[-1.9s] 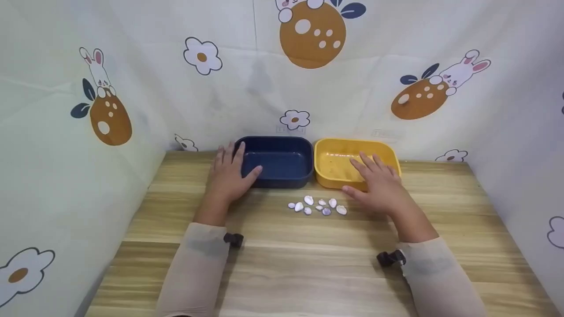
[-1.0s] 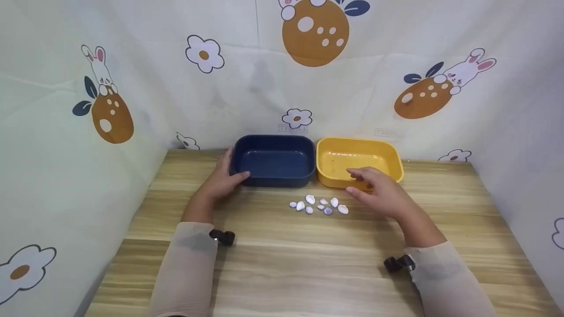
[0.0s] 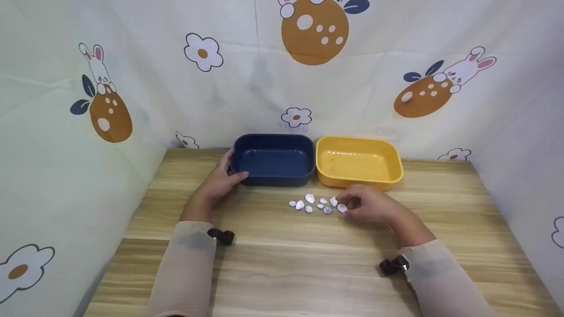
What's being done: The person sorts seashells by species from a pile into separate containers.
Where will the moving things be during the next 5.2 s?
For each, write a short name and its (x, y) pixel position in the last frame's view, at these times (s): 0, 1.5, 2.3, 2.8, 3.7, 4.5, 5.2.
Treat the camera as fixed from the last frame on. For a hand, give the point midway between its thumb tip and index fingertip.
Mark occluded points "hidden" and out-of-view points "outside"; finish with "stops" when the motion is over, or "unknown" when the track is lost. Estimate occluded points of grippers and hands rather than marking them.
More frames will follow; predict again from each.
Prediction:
large white seashell: (342, 208) (344, 204) (341, 192) (319, 172) (292, 152) (305, 169) (305, 169)
right hand: (337, 212) (341, 209) (337, 198) (314, 177) (288, 156) (304, 166) (330, 179)

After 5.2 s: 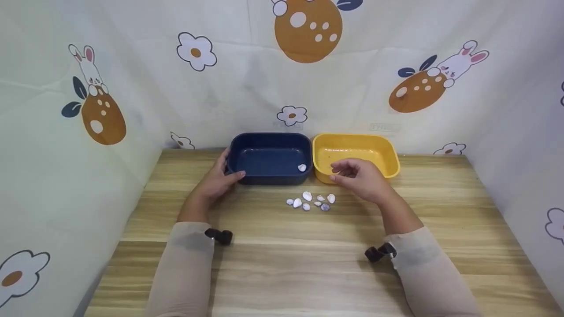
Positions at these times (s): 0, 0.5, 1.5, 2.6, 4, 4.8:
white teardrop seashell: (331, 198) (331, 198) (331, 199) (329, 196) (287, 157) (297, 173)
right hand: (327, 176) (331, 186) (327, 204) (325, 204) (283, 163) (286, 162)

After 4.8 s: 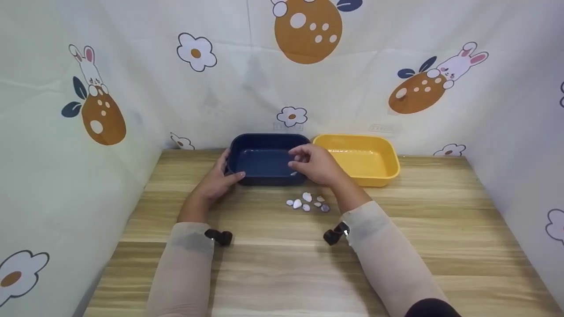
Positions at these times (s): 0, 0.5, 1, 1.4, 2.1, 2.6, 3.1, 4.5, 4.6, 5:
purple-grey seashell: (325, 208) (325, 208) (325, 208) (325, 208) (325, 208) (325, 208) (324, 206) (360, 165) (360, 165) (355, 168)
right hand: (286, 163) (305, 174) (324, 185) (324, 197) (319, 210) (320, 213) (320, 212) (355, 167) stops

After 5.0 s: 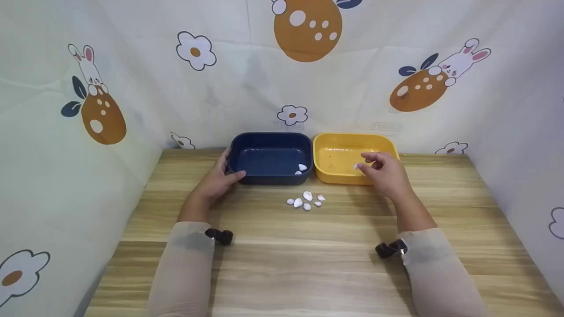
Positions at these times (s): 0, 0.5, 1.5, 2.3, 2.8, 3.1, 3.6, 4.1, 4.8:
small pinkish-white seashell: (321, 198) (321, 198) (321, 198) (321, 199) (323, 201) (324, 197) (326, 190) (341, 175) (359, 164)
right hand: (357, 163) (342, 171) (317, 195) (317, 202) (318, 205) (318, 202) (322, 193) (337, 179) (355, 167)

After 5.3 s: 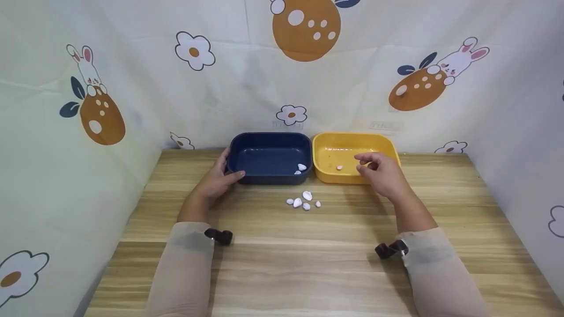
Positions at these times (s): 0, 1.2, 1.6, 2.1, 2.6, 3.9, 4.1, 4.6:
tiny white seashell: (318, 204) (318, 204) (318, 204) (319, 206) (318, 204) (356, 167) (359, 164) hidden
right hand: (353, 166) (316, 196) (312, 207) (315, 210) (314, 208) (352, 171) (355, 168) (350, 168)

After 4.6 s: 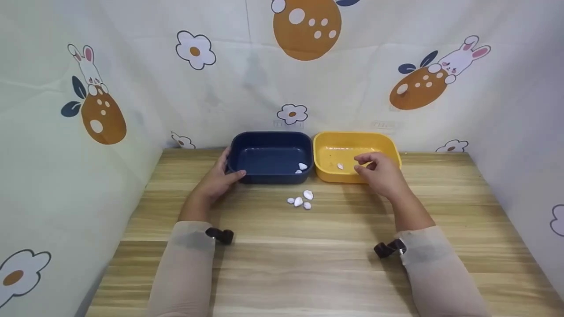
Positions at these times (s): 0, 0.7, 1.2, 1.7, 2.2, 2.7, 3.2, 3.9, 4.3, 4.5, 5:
small oval white seashell: (308, 206) (308, 206) (308, 206) (308, 206) (307, 205) (308, 204) (311, 197) (340, 168) (356, 158) (359, 158) (361, 155)
right hand: (351, 167) (315, 171) (308, 188) (303, 206) (303, 210) (303, 210) (308, 204) (336, 173) (351, 163) (354, 162) (356, 159)

